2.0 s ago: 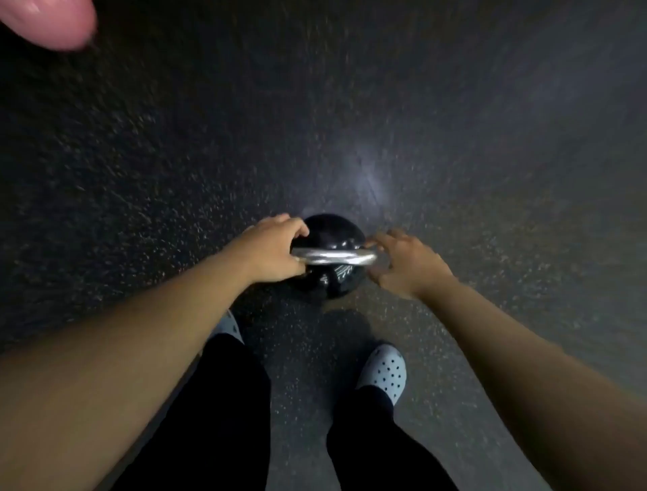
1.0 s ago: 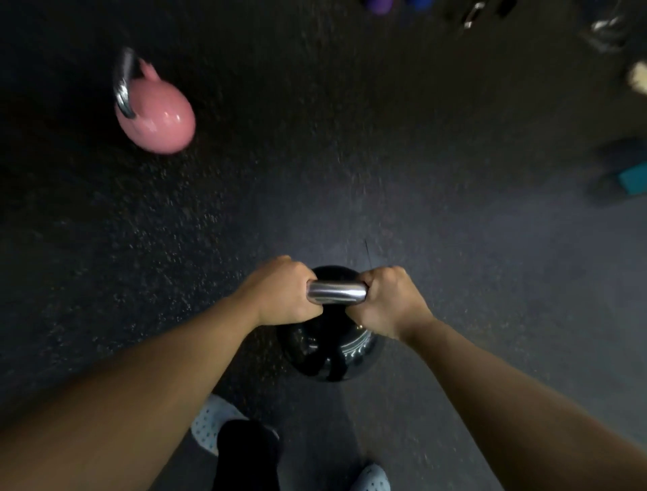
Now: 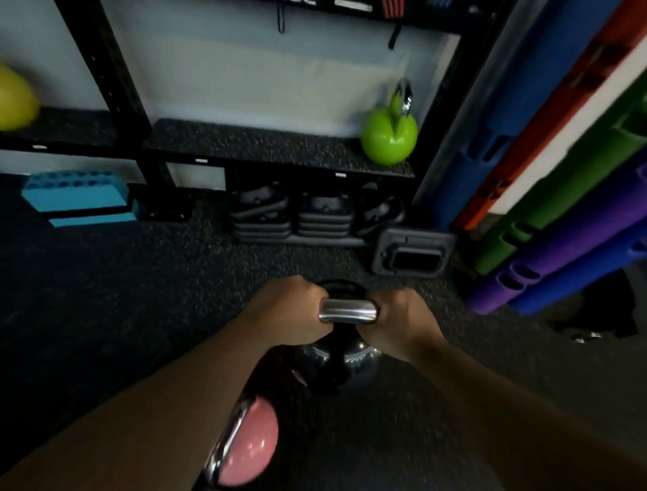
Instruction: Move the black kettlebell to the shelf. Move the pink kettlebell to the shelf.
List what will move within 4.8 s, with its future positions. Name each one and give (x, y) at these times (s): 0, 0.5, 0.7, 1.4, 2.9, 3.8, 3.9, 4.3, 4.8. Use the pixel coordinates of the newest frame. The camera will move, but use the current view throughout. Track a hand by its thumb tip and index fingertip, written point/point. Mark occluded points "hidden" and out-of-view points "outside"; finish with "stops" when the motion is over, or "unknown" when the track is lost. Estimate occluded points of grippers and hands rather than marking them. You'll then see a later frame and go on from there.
black kettlebell: (336, 342) (311, 190) (314, 151) (322, 128) stops
pink kettlebell: (244, 440) (244, 440) (244, 440) (244, 440) (244, 440) (237, 421) (235, 411) (214, 312) (191, 159)
left hand: (327, 317)/(313, 317) (308, 154)/(302, 152) (309, 122)/(306, 119) (317, 92)/(315, 88) (220, 264)/(220, 257) (225, 440)/(223, 441) (219, 418)/(216, 422) (191, 293)/(184, 296) (174, 143)/(169, 144)
right hand: (363, 318)/(368, 320) (330, 152)/(327, 142) (329, 119)/(323, 96) (336, 95)/(338, 93) (249, 250)/(241, 239) (245, 408)/(242, 402) (240, 396)/(238, 389) (216, 286)/(221, 283) (197, 138)/(202, 143)

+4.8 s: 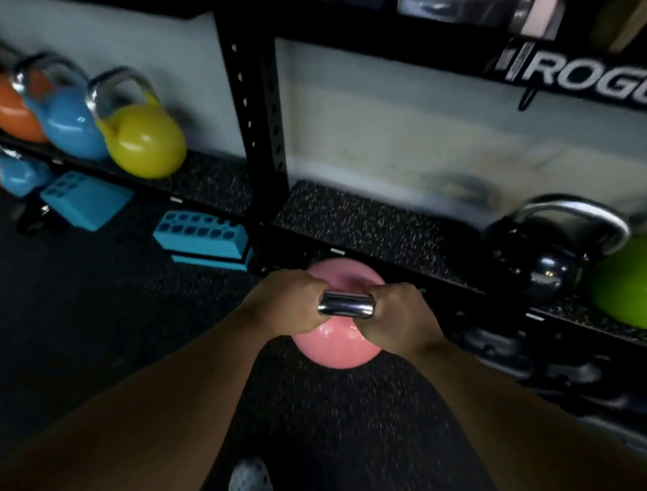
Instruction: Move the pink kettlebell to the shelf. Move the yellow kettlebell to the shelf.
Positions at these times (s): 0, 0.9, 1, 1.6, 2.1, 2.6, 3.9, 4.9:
pink kettlebell: (340, 316) (343, 196) (346, 195) (348, 195) (348, 199) (347, 193) stops
left hand: (326, 309)/(319, 305) (341, 167)/(339, 160) (344, 162)/(341, 155) (347, 151)/(346, 143) (344, 154)/(348, 132) (200, 222)/(197, 202) outside (14, 337)/(18, 336)
right hand: (364, 310)/(367, 311) (368, 172)/(369, 170) (371, 167)/(371, 164) (377, 156)/(375, 157) (371, 164)/(373, 145) (226, 185)/(214, 170) outside (30, 333)/(41, 321)

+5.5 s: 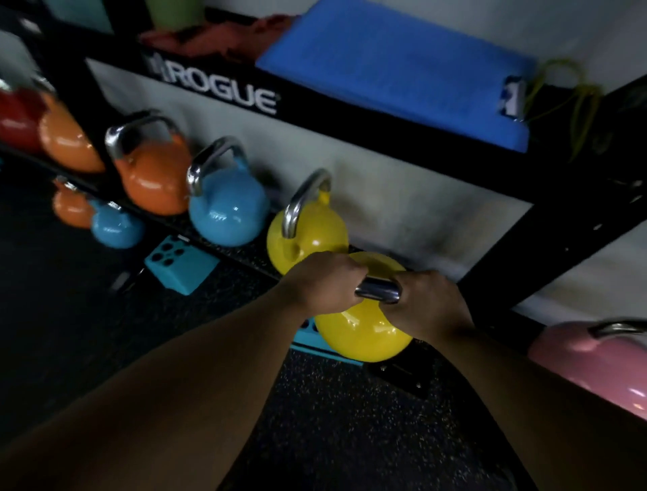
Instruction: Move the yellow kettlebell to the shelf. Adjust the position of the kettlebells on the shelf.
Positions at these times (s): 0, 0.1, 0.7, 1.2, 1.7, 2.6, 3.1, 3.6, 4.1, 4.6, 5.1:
yellow kettlebell: (364, 312) (376, 292) (392, 283) (394, 282) (406, 282) (468, 304) stops
left hand: (360, 290)/(355, 280) (371, 269)/(368, 261) (399, 243)/(398, 232) (402, 242)/(402, 231) (399, 271)/(422, 229) outside outside outside outside outside outside
right hand: (390, 300)/(399, 295) (399, 278)/(404, 274) (421, 253)/(421, 247) (422, 251)/(426, 242) (432, 281)/(451, 238) outside outside outside outside outside outside

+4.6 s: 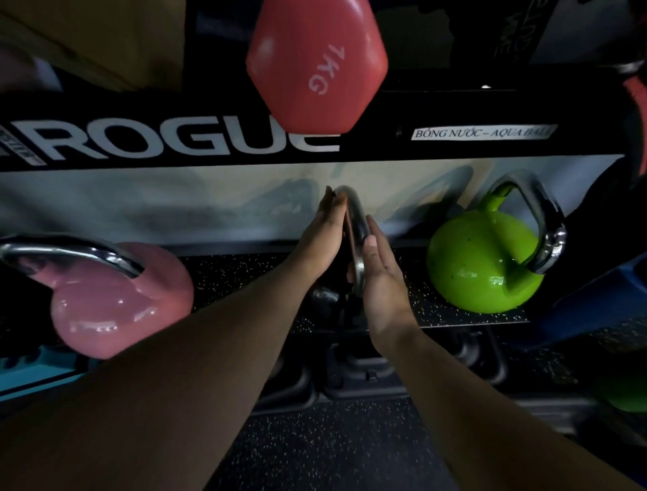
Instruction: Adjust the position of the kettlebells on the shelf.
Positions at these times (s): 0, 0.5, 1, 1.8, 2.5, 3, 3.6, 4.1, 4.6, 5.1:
black kettlebell: (339, 283) (336, 283) (340, 280) (379, 267) stops
pink kettlebell: (121, 299) (121, 299) (121, 299) (124, 303) (126, 305) (133, 295) (128, 296) (129, 293) (128, 282) (128, 282)
left hand: (341, 192)/(333, 185) (343, 193)/(339, 187) (337, 204)/(332, 197) (21, 230)/(34, 220) (38, 218)/(76, 223) (54, 198)/(109, 213) (44, 197)/(104, 203) (48, 199)/(97, 205) outside outside
right hand: (366, 238)/(362, 215) (359, 244)/(360, 219) (361, 243)/(355, 219) (64, 229)/(77, 215) (43, 239)/(44, 231) (47, 229)/(67, 213) (51, 230)/(75, 215) (31, 228)/(46, 217) (37, 289)/(62, 257) outside

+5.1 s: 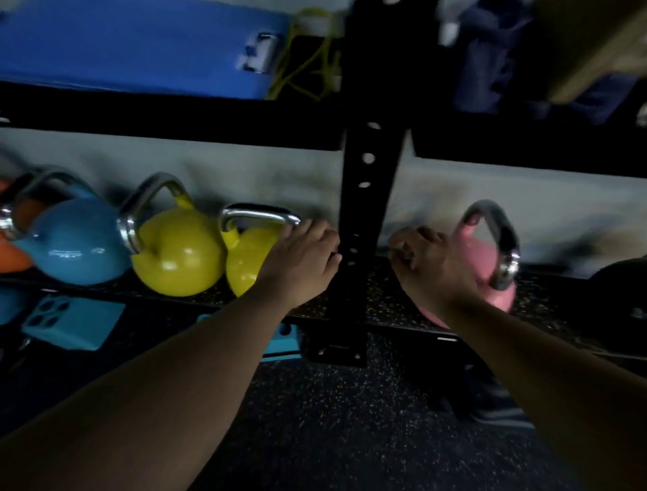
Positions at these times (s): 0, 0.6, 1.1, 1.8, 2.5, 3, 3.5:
yellow kettlebell: (258, 258) (280, 269) (280, 268) (283, 269) (281, 269) stops
left hand: (338, 256)/(333, 244) (238, 202)/(228, 195) (249, 191)/(250, 184) (265, 188)/(276, 186) (261, 190)/(278, 192) (262, 190)/(279, 191) (267, 191)/(266, 185)
right hand: (394, 256)/(389, 246) (259, 205)/(278, 214) (269, 210)/(269, 210) (267, 213)/(267, 202) (265, 217)/(272, 202) (264, 215)/(272, 201) (268, 212)/(275, 209)

